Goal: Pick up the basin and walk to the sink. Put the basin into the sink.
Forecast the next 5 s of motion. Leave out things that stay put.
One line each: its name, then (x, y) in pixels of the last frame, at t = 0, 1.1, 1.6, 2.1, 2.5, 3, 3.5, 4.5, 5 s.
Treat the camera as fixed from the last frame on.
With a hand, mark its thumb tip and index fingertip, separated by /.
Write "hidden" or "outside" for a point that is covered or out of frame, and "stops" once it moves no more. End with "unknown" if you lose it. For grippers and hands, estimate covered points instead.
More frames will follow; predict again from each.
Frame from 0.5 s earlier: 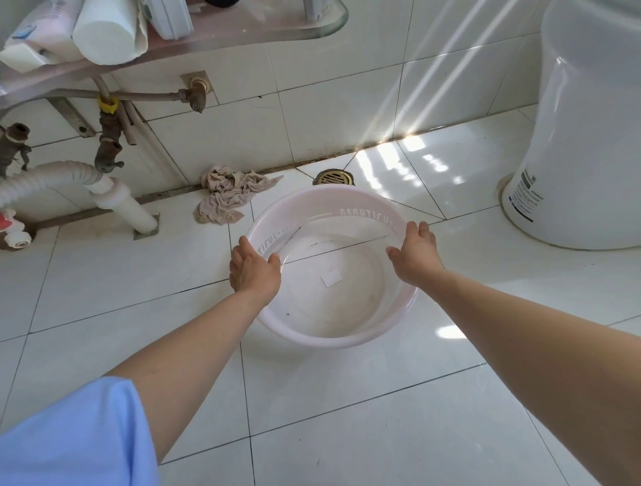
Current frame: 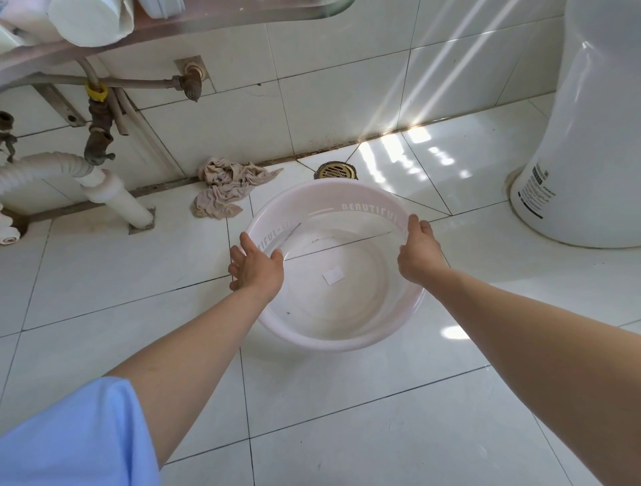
left hand: (273, 250)/(241, 236) (240, 247)/(202, 254) (168, 230)/(112, 255) unknown
right hand: (413, 250)/(416, 215) (437, 227)/(436, 191) (524, 167)/(506, 124) unknown

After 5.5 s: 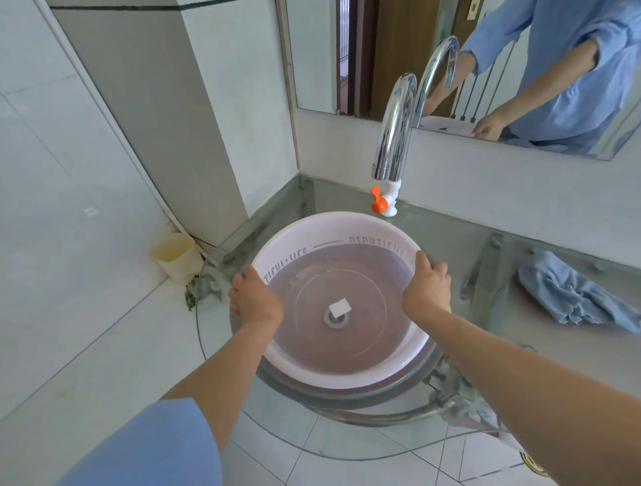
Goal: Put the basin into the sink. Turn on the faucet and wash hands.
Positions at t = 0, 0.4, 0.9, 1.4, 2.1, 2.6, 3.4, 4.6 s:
translucent pink plastic basin: (340, 300) (343, 306) (341, 305) (337, 306) (334, 319) stops
left hand: (264, 294)/(251, 271) (271, 298)/(263, 274) (284, 306)/(273, 282) (295, 297)/(285, 276) (256, 164)/(268, 130) unknown
right hand: (426, 290)/(416, 264) (421, 302)/(418, 276) (416, 319)/(419, 283) (399, 303)/(408, 281) (376, 138)/(354, 160) unknown

